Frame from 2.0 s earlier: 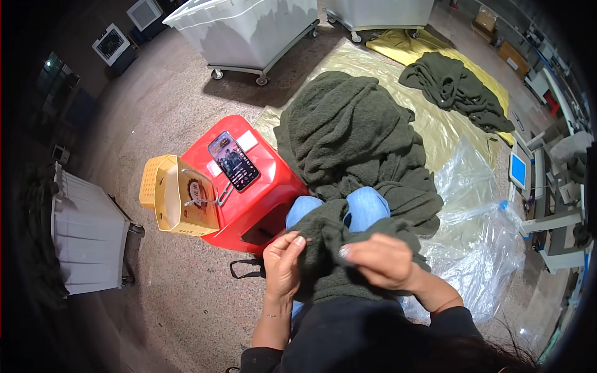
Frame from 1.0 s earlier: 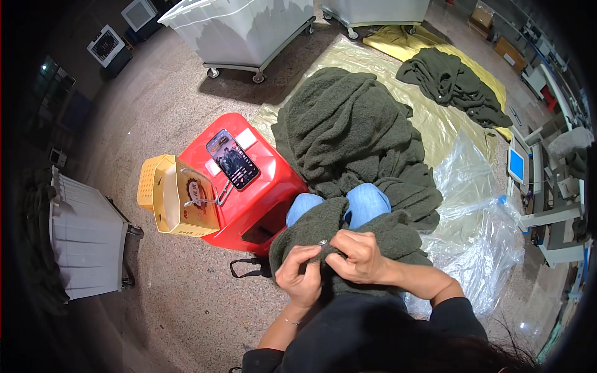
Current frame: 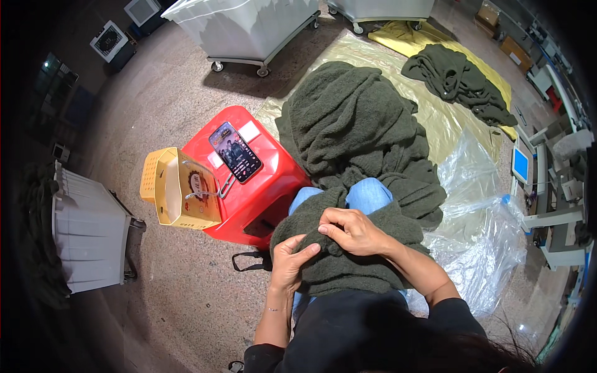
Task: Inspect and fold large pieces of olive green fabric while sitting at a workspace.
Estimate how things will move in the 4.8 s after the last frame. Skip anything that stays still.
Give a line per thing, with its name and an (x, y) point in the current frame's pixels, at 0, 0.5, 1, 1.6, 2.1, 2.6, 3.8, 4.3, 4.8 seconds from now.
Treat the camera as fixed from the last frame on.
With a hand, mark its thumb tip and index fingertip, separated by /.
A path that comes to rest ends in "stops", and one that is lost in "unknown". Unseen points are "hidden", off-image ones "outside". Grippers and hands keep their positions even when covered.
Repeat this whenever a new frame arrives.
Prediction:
olive green knit cardigan: (345, 256) (346, 252) (343, 251) (339, 242) (344, 230) (343, 240) (344, 258) (345, 260) (341, 254)
left hand: (316, 245)/(314, 237) (307, 239)/(306, 234) (283, 248)/(287, 239) (309, 237)/(312, 229) (315, 238)/(316, 233) (319, 247)/(317, 240) (302, 239)/(306, 233) (307, 236)/(303, 231) (282, 242)/(283, 233)
right hand: (322, 229)/(328, 228) (315, 247)/(320, 242) (374, 225)/(371, 216) (354, 248)/(353, 241) (337, 253)/(330, 244) (340, 247)/(329, 236) (323, 235)/(322, 219) (317, 240)/(322, 236) (370, 228)/(366, 219)

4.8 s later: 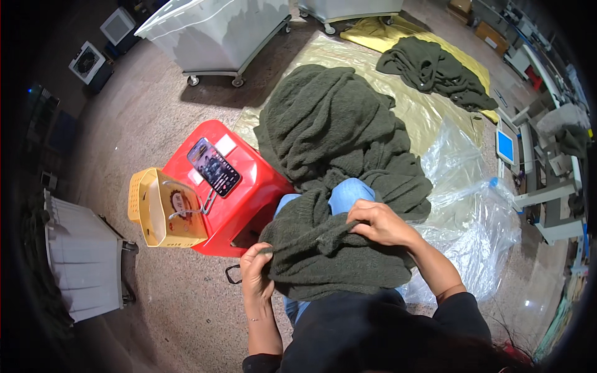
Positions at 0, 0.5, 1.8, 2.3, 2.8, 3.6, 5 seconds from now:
olive green knit cardigan: (331, 256) (330, 246) (338, 239) (461, 64) (445, 43) (445, 43) hidden
olive green knit cardigan: hidden hidden hidden hidden (398, 181) (415, 181) (416, 291)
left hand: (268, 252)/(269, 243) (289, 245)/(292, 235) (330, 304)/(334, 301) (298, 248)/(299, 246) (304, 251)/(305, 249) (357, 200)/(356, 178) (92, 339)/(82, 330)
right hand: (355, 229)/(351, 221) (346, 254)/(338, 246) (356, 299)/(325, 274) outside (374, 197)/(373, 175) (440, 169)/(438, 163) (564, 247)/(567, 222)

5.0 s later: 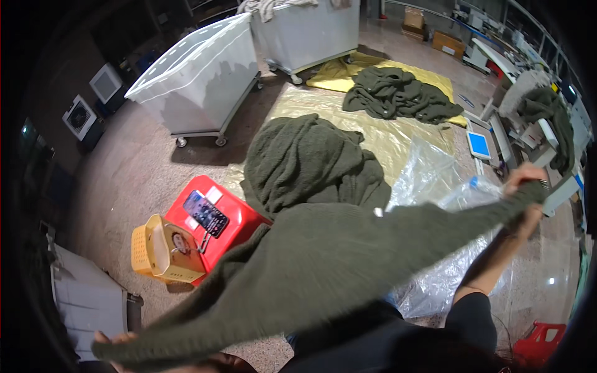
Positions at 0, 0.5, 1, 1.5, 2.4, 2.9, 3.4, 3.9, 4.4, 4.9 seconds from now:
olive green knit cardigan: (326, 261) (308, 258) (298, 246) (297, 246) (299, 244) stops
left hand: (101, 355)/(92, 347) (293, 273)/(289, 272) (300, 274)/(301, 263) (294, 275)/(291, 266) (291, 266)/(291, 262) (287, 264)/(286, 258) (294, 270)/(295, 263) (294, 276)/(293, 269) (292, 279)/(288, 272) (291, 283)/(287, 280)
right hand: (525, 194)/(521, 171) (318, 320)/(297, 323) (324, 281)/(311, 278) (319, 269)/(310, 261) (312, 272)/(306, 264) (303, 291)/(295, 281) (313, 288)/(304, 275) (310, 277)/(301, 265) (308, 281)/(307, 274) (308, 290)/(305, 279)

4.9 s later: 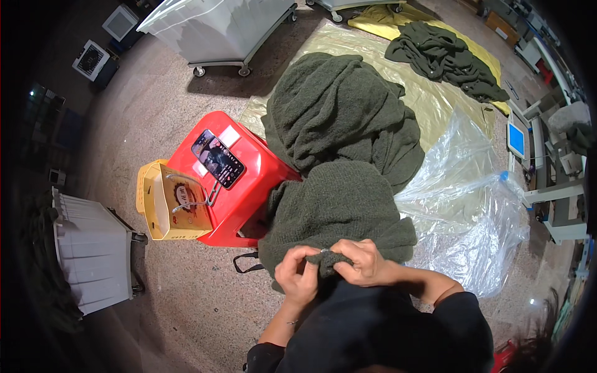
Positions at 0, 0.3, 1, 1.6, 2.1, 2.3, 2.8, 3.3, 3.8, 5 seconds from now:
left hand: (315, 254)/(312, 250) (320, 255)/(317, 253) (316, 255)/(319, 250) (307, 240)/(309, 235) (321, 247)/(319, 238) (323, 247)/(320, 238) (327, 250)/(324, 243) (322, 241)/(321, 235) (289, 232)/(290, 227) (312, 245)/(308, 238)
right hand: (333, 265)/(334, 253) (341, 265)/(340, 253) (337, 259)/(336, 248) (360, 205)/(351, 194) (322, 241)/(327, 237) (325, 238)/(331, 237) (329, 247)/(336, 241) (328, 235)/(334, 235) (340, 244)/(337, 232) (334, 253)/(329, 246)

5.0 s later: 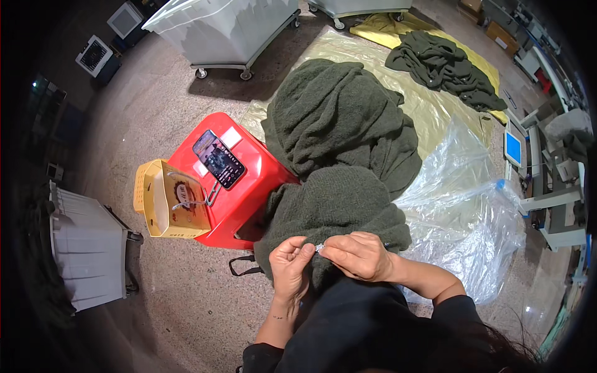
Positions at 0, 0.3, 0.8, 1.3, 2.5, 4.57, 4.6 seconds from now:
left hand: (311, 247)/(308, 239) (315, 251)/(312, 246) (317, 254)/(314, 253) (302, 251)/(300, 247) (268, 243)/(273, 236) (313, 250)/(309, 243) (310, 252)/(307, 246)
right hand: (333, 255)/(328, 248) (332, 251)/(324, 239) (329, 262)/(334, 253) (330, 238)/(320, 217) (376, 227)/(369, 217) (331, 243)/(327, 236) (339, 236)/(334, 228)

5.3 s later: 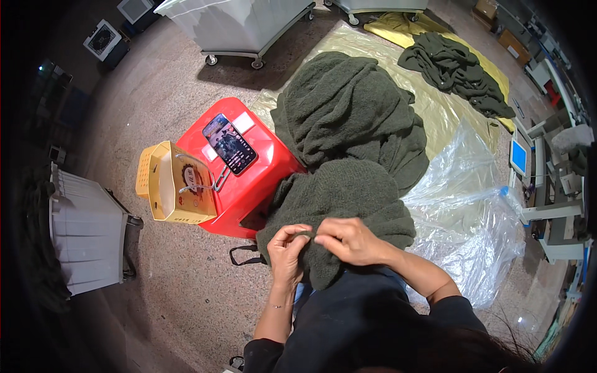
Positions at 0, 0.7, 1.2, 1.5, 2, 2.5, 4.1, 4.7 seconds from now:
olive green knit cardigan: (338, 207) (343, 216) (344, 209) (343, 206) (341, 206) (343, 203) (342, 206) (353, 215)
left hand: (307, 235)/(304, 230) (272, 236)/(274, 230) (312, 236)/(314, 229) (318, 241)/(312, 232) (317, 248)/(316, 243) (327, 242)/(328, 237) (326, 242)/(324, 234) (321, 294)/(320, 292)
right hand: (320, 238)/(325, 235) (392, 221)/(385, 208) (341, 255)/(338, 246) (335, 246)/(330, 240) (335, 255)/(340, 247) (338, 239)/(336, 226) (339, 242)/(337, 238) (350, 287)/(328, 274)

